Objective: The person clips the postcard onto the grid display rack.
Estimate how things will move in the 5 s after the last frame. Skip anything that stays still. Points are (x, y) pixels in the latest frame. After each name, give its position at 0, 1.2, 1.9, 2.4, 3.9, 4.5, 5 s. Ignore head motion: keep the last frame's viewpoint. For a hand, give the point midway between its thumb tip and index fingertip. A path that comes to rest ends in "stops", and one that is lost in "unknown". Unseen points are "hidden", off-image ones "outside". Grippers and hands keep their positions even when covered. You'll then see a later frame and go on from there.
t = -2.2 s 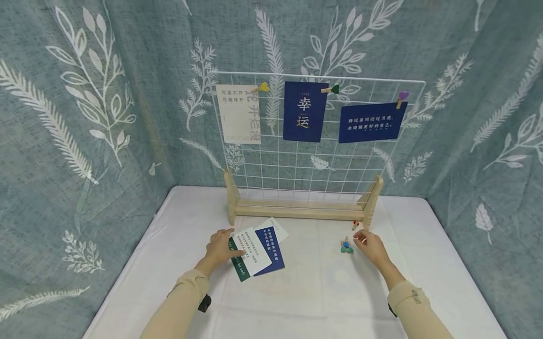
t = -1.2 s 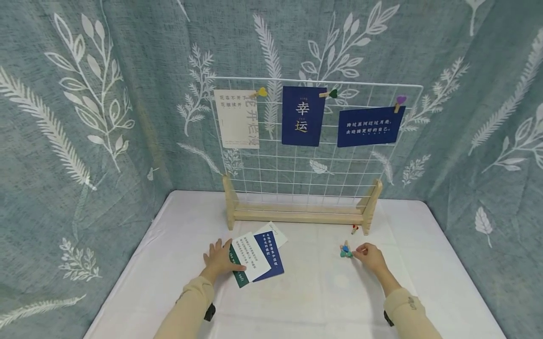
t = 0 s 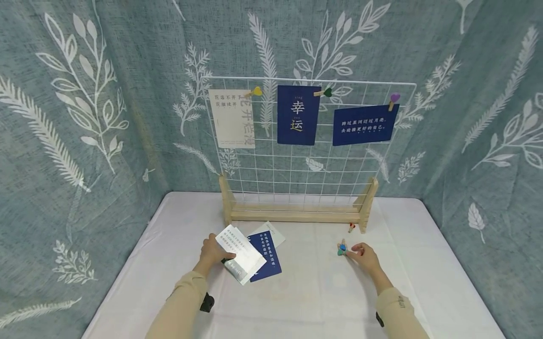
white postcard with green stripe: (239, 252) (242, 248) (247, 242) (252, 235) (251, 221) stops
wooden clip with teal heart: (349, 252) (350, 250) (355, 248) (355, 245) (334, 235) (320, 234) (318, 232)
left hand: (217, 246) (219, 240) (225, 236) (229, 231) (228, 220) stops
right hand: (336, 247) (337, 249) (343, 248) (343, 245) (325, 233) (312, 232) (309, 230)

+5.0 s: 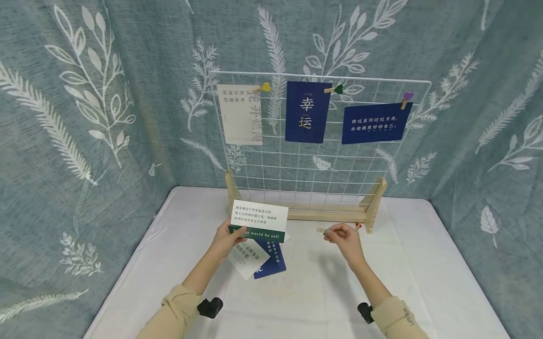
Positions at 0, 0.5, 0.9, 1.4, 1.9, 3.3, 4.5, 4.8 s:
white postcard with green stripe: (259, 221) (255, 210) (256, 200) (258, 190) (259, 178) (260, 166) stops
wooden clip with teal heart: (324, 232) (327, 221) (317, 207) (306, 191) (299, 171) (289, 152) (284, 152) (285, 151)
left hand: (236, 220) (231, 212) (234, 203) (235, 192) (236, 181) (237, 169) (231, 165) (229, 166)
right hand: (315, 229) (314, 218) (304, 205) (296, 188) (290, 168) (280, 150) stops

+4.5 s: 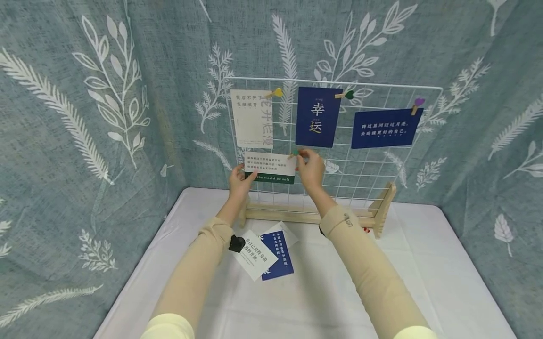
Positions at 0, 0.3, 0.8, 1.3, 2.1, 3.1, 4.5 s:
left hand: (241, 166) (240, 167) (238, 170) (237, 177) (252, 188) (250, 207) (242, 230)
right hand: (287, 153) (288, 153) (291, 157) (293, 165) (302, 177) (316, 194) (337, 225)

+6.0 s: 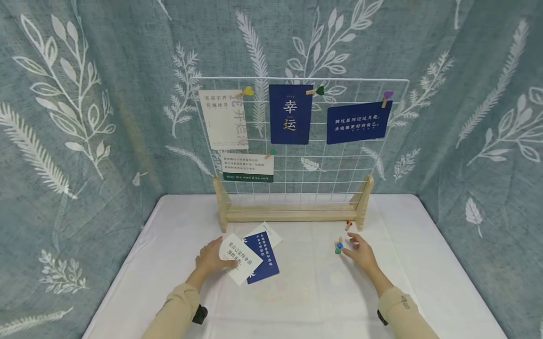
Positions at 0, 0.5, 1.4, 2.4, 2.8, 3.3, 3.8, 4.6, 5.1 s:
white postcard with black text: (240, 259) (240, 259) (241, 259) (241, 261) (250, 265) (255, 263) (264, 248) (274, 238) (282, 230)
left hand: (219, 247) (218, 251) (220, 250) (218, 249) (228, 251) (233, 253) (239, 242) (247, 234) (255, 228)

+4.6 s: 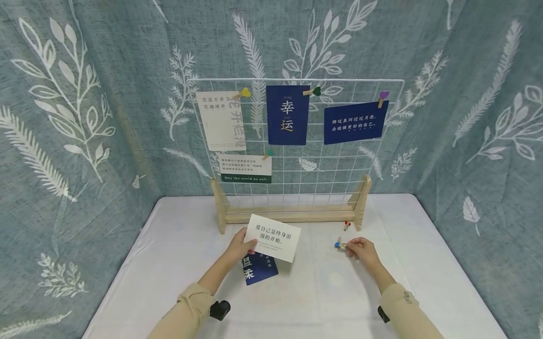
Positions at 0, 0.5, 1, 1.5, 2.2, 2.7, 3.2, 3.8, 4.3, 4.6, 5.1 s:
white postcard with black text: (272, 238) (280, 231) (282, 225) (289, 219) (296, 204) (299, 194) (302, 184) (301, 174) stops
wooden clip with teal heart: (343, 246) (340, 241) (340, 235) (340, 230) (338, 214) (334, 204) (341, 183) (334, 160) (332, 154) (330, 153) (328, 153)
left hand: (246, 234) (254, 229) (256, 224) (262, 219) (269, 206) (271, 197) (275, 187) (275, 180) stops
right hand: (335, 242) (330, 239) (327, 235) (329, 228) (326, 214) (323, 203) (330, 180) (324, 159) (321, 153) (321, 152) (316, 152)

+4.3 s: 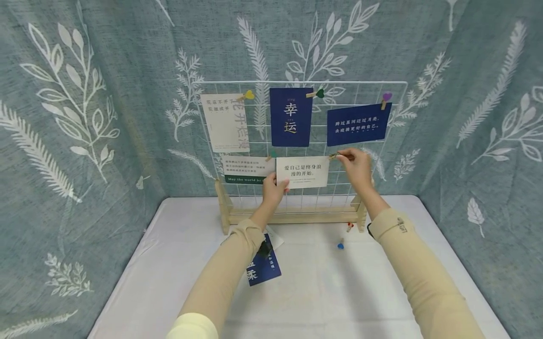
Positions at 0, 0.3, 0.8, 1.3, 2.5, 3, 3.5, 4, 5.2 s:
left hand: (276, 178) (276, 177) (279, 177) (277, 176) (269, 179) (265, 183) (256, 193) (248, 208) (243, 243)
right hand: (324, 154) (324, 153) (319, 153) (316, 153) (325, 161) (325, 171) (325, 185) (326, 206) (329, 240)

